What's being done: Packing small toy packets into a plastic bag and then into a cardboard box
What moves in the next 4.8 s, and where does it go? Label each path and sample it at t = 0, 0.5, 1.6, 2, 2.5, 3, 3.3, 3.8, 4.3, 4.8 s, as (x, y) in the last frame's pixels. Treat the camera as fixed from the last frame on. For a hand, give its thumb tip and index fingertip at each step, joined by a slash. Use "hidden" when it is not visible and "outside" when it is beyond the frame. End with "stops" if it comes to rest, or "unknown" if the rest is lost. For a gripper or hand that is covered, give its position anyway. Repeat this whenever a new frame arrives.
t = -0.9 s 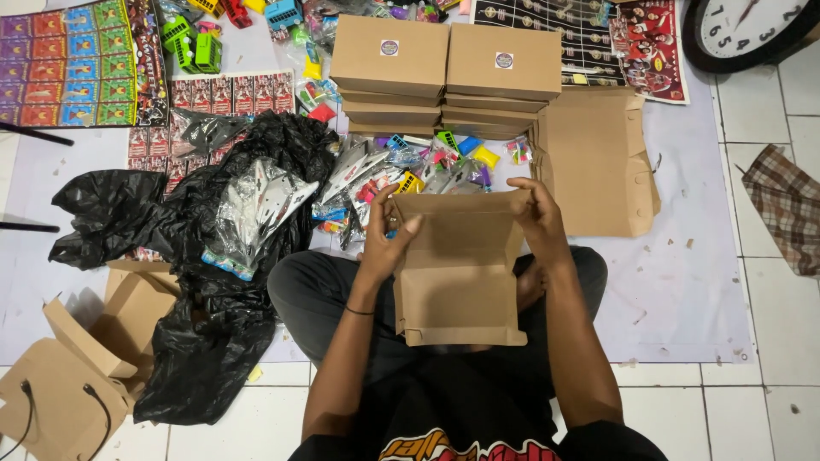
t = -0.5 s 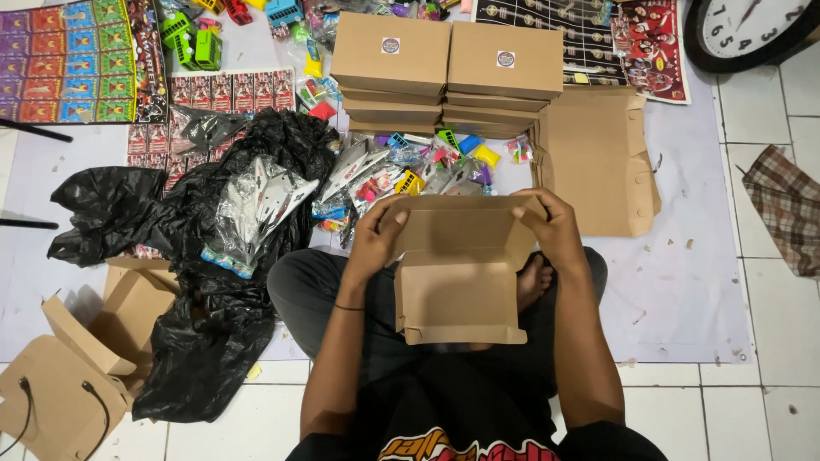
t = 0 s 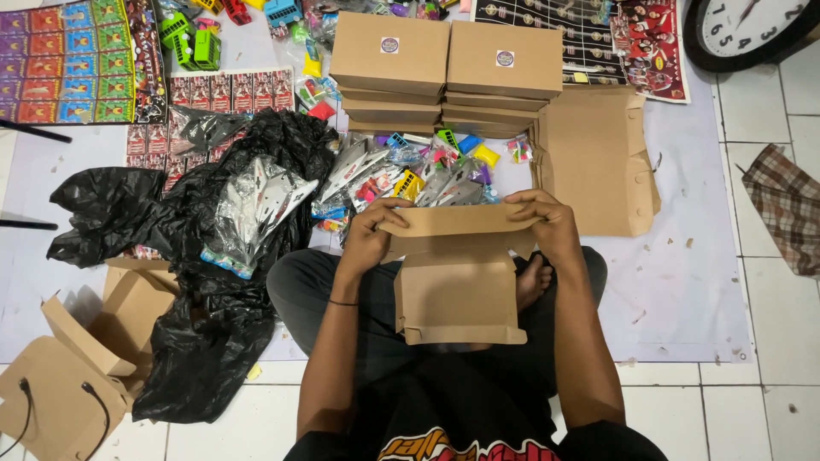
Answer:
brown folding cardboard box: (457, 269) (457, 269) (457, 273) (458, 280) (447, 277) (441, 278) (437, 278) (436, 276) (440, 275) (439, 267)
left hand: (397, 220)/(408, 226) (395, 221)/(405, 213) (404, 240)/(378, 224) (421, 254)/(385, 229) (434, 263)/(419, 236) (441, 271)/(430, 246) (441, 273)/(431, 248) (442, 272)/(429, 256) (440, 275)/(429, 263) (439, 277)/(425, 278)
right hand: (526, 219)/(508, 219) (526, 219)/(512, 209) (519, 236)/(503, 220) (514, 246)/(507, 241) (505, 272)/(496, 248) (458, 257)/(456, 254) stops

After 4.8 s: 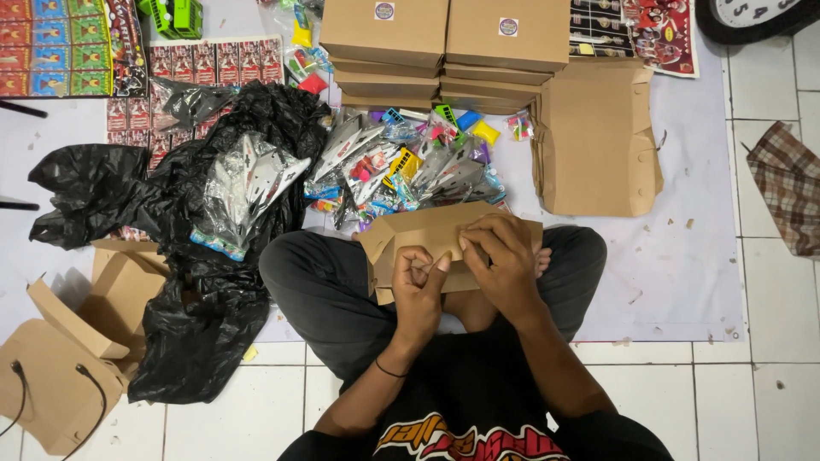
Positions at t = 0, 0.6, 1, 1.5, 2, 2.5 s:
left hand: (442, 261)/(427, 261) (444, 259)/(432, 255) (447, 260)/(435, 255) (441, 258)/(431, 252) (439, 254)/(429, 246) (450, 244)/(418, 206)
right hand: (461, 236)/(461, 237) (471, 231)/(468, 231) (478, 230)/(478, 224) (534, 193)/(527, 200) (567, 197)/(579, 195) (534, 217)/(530, 199)

